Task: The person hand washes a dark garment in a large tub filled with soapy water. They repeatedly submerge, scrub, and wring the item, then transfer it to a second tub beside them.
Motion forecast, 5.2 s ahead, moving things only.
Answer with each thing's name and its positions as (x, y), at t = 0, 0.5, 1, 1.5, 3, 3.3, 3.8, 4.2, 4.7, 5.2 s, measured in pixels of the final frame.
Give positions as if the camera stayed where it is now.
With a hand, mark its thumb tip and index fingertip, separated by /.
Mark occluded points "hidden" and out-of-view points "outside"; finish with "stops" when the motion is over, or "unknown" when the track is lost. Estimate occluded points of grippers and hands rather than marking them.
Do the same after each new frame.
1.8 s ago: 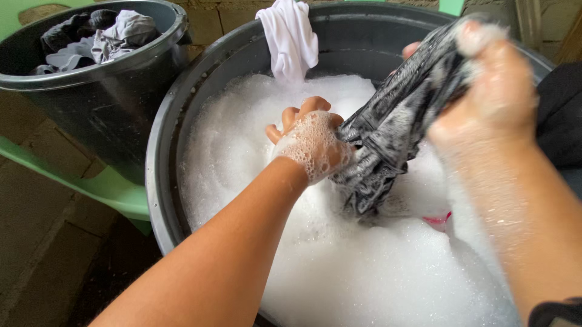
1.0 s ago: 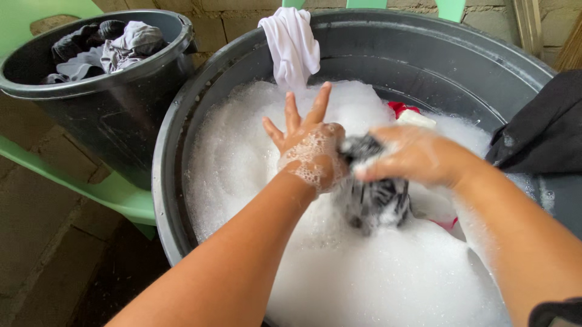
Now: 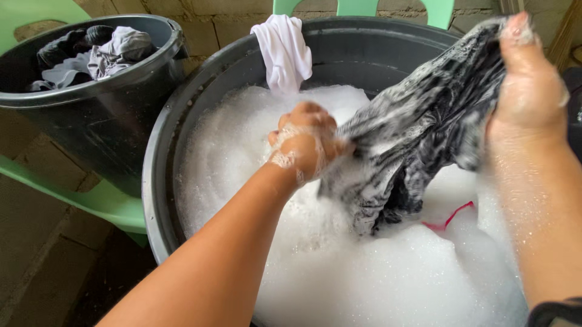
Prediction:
black garment with lavender panel: (414, 136) (370, 191) (367, 157) (375, 158) (358, 143) (358, 176) (337, 178) (377, 135) (359, 141) (381, 138)
left hand: (346, 154)/(334, 134) (348, 159)/(357, 154) (330, 172)/(338, 146) (367, 167)/(355, 167) (350, 153)/(340, 131) (349, 147)/(334, 125) (319, 151)/(299, 132) (322, 149)/(319, 130) (299, 112)/(292, 112) (280, 149)/(270, 138)
right hand: (502, 23)/(481, 28) (359, 123)/(367, 124) (359, 121)/(344, 103) (392, 90)/(398, 84) (383, 84)/(371, 86) (384, 119)/(380, 116) (368, 214)/(347, 194) (417, 100)/(405, 106) (418, 86)/(418, 89) (457, 78)/(454, 68)

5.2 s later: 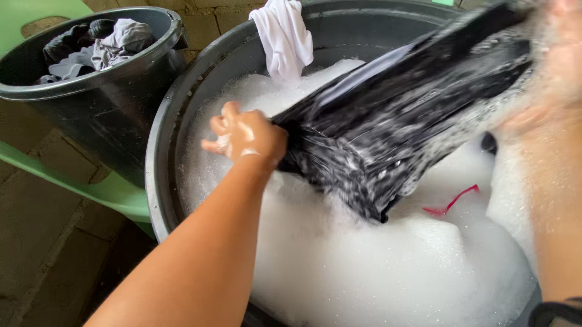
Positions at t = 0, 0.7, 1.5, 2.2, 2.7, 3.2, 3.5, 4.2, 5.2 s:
black garment with lavender panel: (382, 123) (350, 157) (365, 169) (360, 153) (366, 166) (371, 154) (400, 136) (361, 171) (376, 165)
left hand: (281, 137)/(270, 127) (306, 128)/(280, 111) (300, 127)/(296, 117) (321, 132)/(293, 92) (307, 119)/(304, 113) (325, 150)/(307, 112) (315, 132)/(305, 125) (320, 147)/(301, 118) (341, 138)/(338, 120)
right hand: (459, 56)/(457, 46) (359, 118)/(379, 103) (399, 134)/(416, 113) (369, 111)/(364, 116) (412, 114)/(411, 104) (392, 99)/(382, 107) (475, 44)/(450, 52) (353, 181)/(370, 176) (390, 107)/(396, 99)

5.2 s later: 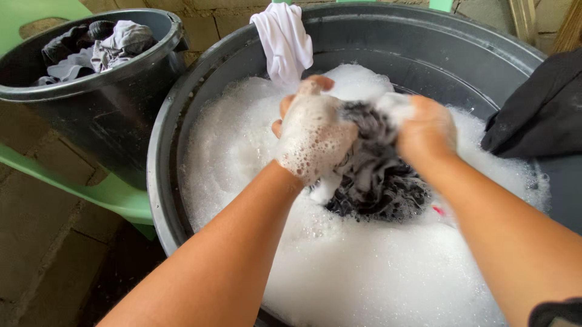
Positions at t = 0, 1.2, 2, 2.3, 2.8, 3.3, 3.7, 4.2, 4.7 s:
black garment with lavender panel: (375, 168) (354, 167) (366, 172) (373, 167) (346, 153) (342, 154) (368, 161) (339, 156) (356, 144)
left hand: (341, 141)/(338, 123) (323, 91)/(325, 87) (347, 144)/(344, 125) (346, 149)/(320, 122) (327, 108)/(329, 96) (372, 158)/(354, 133) (351, 170)/(320, 129) (335, 122)/(277, 97) (356, 134)/(340, 91)
right hand: (389, 111)/(395, 103) (349, 159)/(357, 145) (374, 128)/(377, 111) (413, 86)/(384, 97) (350, 159)/(359, 159) (356, 113)/(349, 108) (370, 103)/(363, 106) (354, 143)/(348, 137) (353, 99)/(360, 97)

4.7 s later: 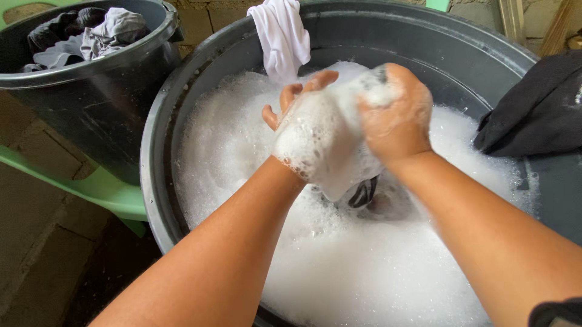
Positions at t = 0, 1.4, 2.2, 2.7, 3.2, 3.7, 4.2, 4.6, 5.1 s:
black garment with lavender panel: (355, 141) (350, 151) (334, 124) (347, 164) (362, 130) (360, 157) (353, 158) (342, 174) (346, 149)
left hand: (355, 132)/(339, 88) (344, 125)/(332, 106) (360, 150)/(335, 114) (332, 125)/(319, 109) (333, 158)/(320, 122) (325, 144)/(325, 103) (298, 124)/(280, 104) (330, 156)/(307, 131) (322, 129)/(324, 103)
right hand: (353, 96)/(360, 93) (379, 121)/(389, 112) (355, 81)/(352, 77) (350, 148)/(360, 128) (363, 87)/(352, 73) (390, 132)/(390, 131) (414, 125)/(420, 116) (353, 192)/(357, 187) (352, 148)/(348, 127)

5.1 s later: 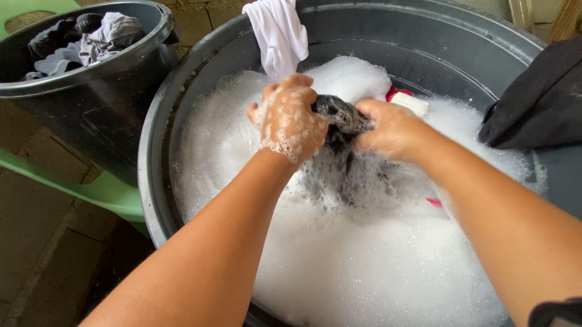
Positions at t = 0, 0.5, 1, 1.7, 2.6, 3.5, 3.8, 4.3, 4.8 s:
black garment with lavender panel: (344, 145) (347, 122) (341, 121) (334, 155) (342, 172) (359, 119) (348, 86) (349, 120) (354, 123)
left hand: (319, 126)/(320, 100) (251, 98)/(252, 73) (331, 173)/(322, 112) (274, 99)/(265, 76) (327, 142)/(319, 129) (358, 148)/(331, 70) (377, 41)/(368, 65) (289, 41)/(277, 75) (337, 82)/(332, 66)
right hand: (350, 144)/(346, 123) (478, 88)/(476, 75) (370, 144)/(359, 131) (415, 156)/(401, 135) (402, 211)/(385, 180) (399, 42)/(385, 32) outside (379, 80)/(362, 89) (350, 147)/(357, 129)

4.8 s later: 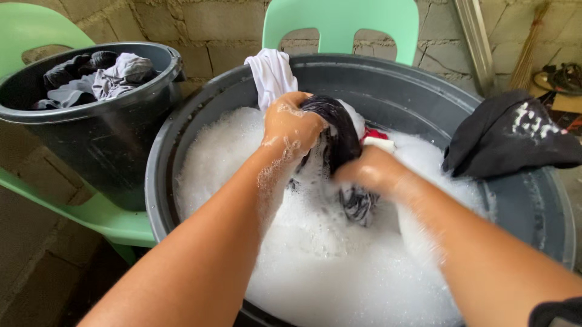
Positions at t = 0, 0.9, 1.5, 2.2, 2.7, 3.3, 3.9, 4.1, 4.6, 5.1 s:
black garment with lavender panel: (338, 154) (330, 173) (326, 147) (336, 149) (311, 150) (320, 135) (339, 170) (350, 167) (322, 148) (311, 158)
left hand: (324, 120)/(320, 107) (316, 155)/(312, 134) (337, 158)/(316, 126) (330, 138)/(323, 119) (341, 189)/(330, 148) (315, 117)/(280, 103) (337, 172)/(333, 138) (331, 169)/(328, 141) (323, 136)/(298, 114) (331, 186)/(316, 134)
right hand: (336, 175)/(342, 159) (336, 165)/(329, 150) (344, 119)/(351, 105) (324, 175)/(326, 162) (319, 139)/(317, 144) (299, 195)/(308, 191) (357, 128)/(351, 136) (373, 137)/(374, 138) (319, 190)/(321, 169) (327, 143)/(323, 140)

